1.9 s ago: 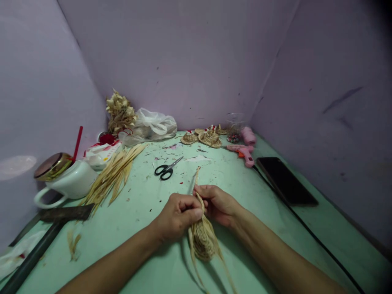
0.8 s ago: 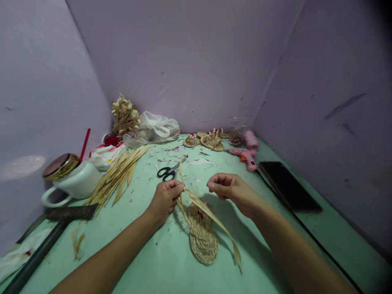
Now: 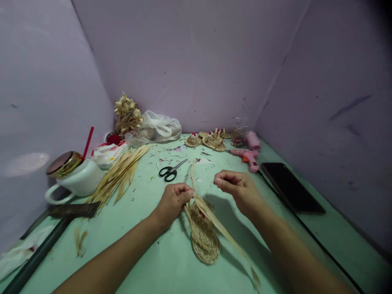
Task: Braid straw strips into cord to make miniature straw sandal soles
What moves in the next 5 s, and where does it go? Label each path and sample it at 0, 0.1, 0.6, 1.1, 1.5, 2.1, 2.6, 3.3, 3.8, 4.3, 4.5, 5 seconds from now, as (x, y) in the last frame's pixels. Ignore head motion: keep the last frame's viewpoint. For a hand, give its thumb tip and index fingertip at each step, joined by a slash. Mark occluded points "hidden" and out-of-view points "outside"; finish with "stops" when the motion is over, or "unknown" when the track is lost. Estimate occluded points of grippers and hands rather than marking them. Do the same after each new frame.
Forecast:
left hand: (196, 191)/(190, 198) (196, 192)/(190, 199) (196, 192)/(192, 199) (195, 200)/(193, 207) (195, 207)/(195, 211) (194, 197)/(196, 199) (192, 202)/(192, 205) (189, 201)/(189, 200) (193, 196)/(192, 200) (193, 198)/(191, 202) (193, 200)/(191, 206) (201, 218)/(205, 217)
right hand: (212, 181)/(214, 185) (217, 177)/(219, 182) (203, 183)/(202, 184) (193, 199)/(197, 204) (194, 195)/(197, 199) (192, 195)/(196, 200) (193, 199)/(193, 205) (192, 212)/(190, 221) (195, 195)/(195, 197) (194, 198)/(198, 204) (195, 197)/(197, 203) (195, 195)/(199, 200)

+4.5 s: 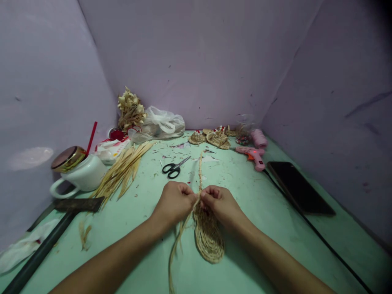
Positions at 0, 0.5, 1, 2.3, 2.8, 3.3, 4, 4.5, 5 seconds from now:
braided straw cord with loose ends: (200, 190) (203, 187) (196, 191) (197, 186) hidden hidden (192, 183) (194, 186) (194, 187)
single straw strip: hidden hidden hidden hidden (145, 155) (168, 142) (206, 188) stops
left hand: (197, 198)/(196, 204) (206, 216)/(209, 215) (196, 203)/(194, 208) (197, 197)/(200, 196) unknown
right hand: (200, 195)/(202, 201) (200, 192)/(204, 198) (196, 199)/(198, 205) (170, 159)/(173, 163) (148, 150)/(152, 151) (160, 139)/(160, 142) (208, 195)/(203, 189) (207, 190)/(203, 186) (206, 188)/(201, 196)

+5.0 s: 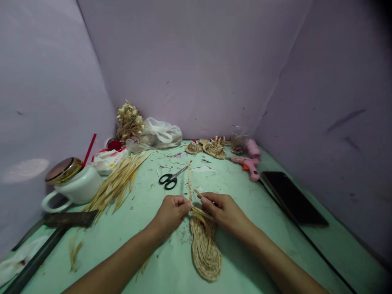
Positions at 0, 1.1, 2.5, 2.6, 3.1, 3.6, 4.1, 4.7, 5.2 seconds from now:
braided straw cord with loose ends: (190, 199) (189, 198) (195, 201) (195, 201) (195, 203) (194, 202) (194, 205) (195, 202) (199, 199)
single straw strip: (202, 198) (201, 212) (199, 249) (197, 249) (191, 252) (187, 253) (182, 258) (175, 273) hidden
left hand: (195, 204)/(191, 212) (193, 202)/(187, 213) (196, 209)/(195, 218) (197, 208)/(196, 217) (196, 212)/(193, 219) (199, 210)/(193, 215) (194, 215)/(192, 217) (193, 214)/(192, 223) (201, 217)/(205, 214)
right hand: (203, 200)/(198, 208) (203, 208)/(196, 211) (195, 209)/(198, 206) (195, 209)/(196, 200) (192, 213)/(199, 215) (192, 211)/(198, 212) (193, 213)/(197, 215) (196, 208)/(198, 210) (199, 208)/(201, 209)

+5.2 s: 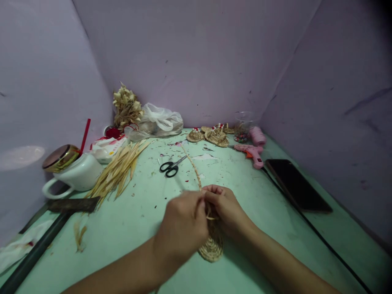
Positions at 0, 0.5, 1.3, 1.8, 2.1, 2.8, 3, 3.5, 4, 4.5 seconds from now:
braided straw cord with loose ends: (200, 186) (195, 191) (196, 187) (192, 187) (191, 187) (197, 190) (196, 190) (197, 190) (198, 189) (199, 186)
left hand: (202, 204)/(206, 200) (197, 200)/(195, 207) (199, 194)/(195, 200) (194, 194)/(193, 199) (194, 192)/(191, 199) (196, 202)/(193, 209) (196, 201)/(194, 208) (196, 203)/(192, 209) (195, 199)/(192, 206) (195, 203)/(195, 212)
right hand: (200, 195)/(203, 196) (194, 196)/(195, 199) (197, 195)/(200, 196) (195, 204)/(191, 209) (197, 196)/(196, 202) (196, 199)/(200, 207) (195, 199)/(201, 207) (194, 203)/(197, 207) (196, 196)/(199, 201) (199, 194)/(199, 199)

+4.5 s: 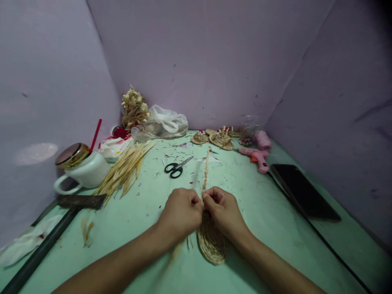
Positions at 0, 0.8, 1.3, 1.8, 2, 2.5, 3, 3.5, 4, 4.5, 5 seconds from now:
braided straw cord with loose ends: (204, 188) (205, 188) (203, 188) (204, 187) (202, 187) (200, 190) (201, 190) (201, 191) (195, 189) (201, 191) (201, 191)
left hand: (200, 204)/(200, 214) (206, 199)/(203, 199) (205, 197)/(199, 201) (197, 206)/(195, 208) (203, 197)/(201, 196) (200, 201)/(196, 207) (202, 201)/(197, 210) (200, 201)/(202, 204) (195, 196)/(195, 197) (200, 201)/(200, 204) (196, 202)/(195, 207)
right hand: (204, 195)/(203, 201) (202, 193)/(205, 198) (200, 196)/(202, 200) (202, 194)/(205, 198) (201, 196)/(202, 201) (200, 198)/(200, 203) (203, 196)/(202, 201) (206, 201)/(202, 207) (200, 212)/(195, 217) (197, 203)/(203, 210) (202, 198)/(204, 203)

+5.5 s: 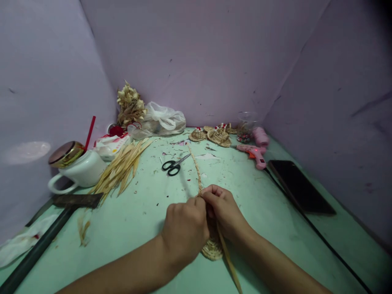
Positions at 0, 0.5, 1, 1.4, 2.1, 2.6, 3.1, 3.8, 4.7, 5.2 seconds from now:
braided straw cord with loose ends: (200, 186) (200, 186) (197, 189) (196, 189) (197, 189) (194, 185) (212, 185) (219, 205) (206, 147) (212, 156)
left hand: (200, 210)/(202, 209) (198, 193)/(200, 190) (197, 198)/(193, 201) (199, 201)/(197, 208) (197, 194)/(196, 201) (193, 195)/(194, 195) (200, 203)/(198, 213) (218, 253)/(209, 255) (186, 136)/(185, 141) (201, 154)/(202, 158)
right hand: (201, 196)/(204, 198) (200, 192)/(203, 195) (198, 196)/(201, 203) (200, 198)/(199, 202) (203, 198)/(200, 204) (200, 216)/(189, 202) (221, 165)/(216, 170) (211, 176)/(217, 182) (203, 146)/(205, 149) unknown

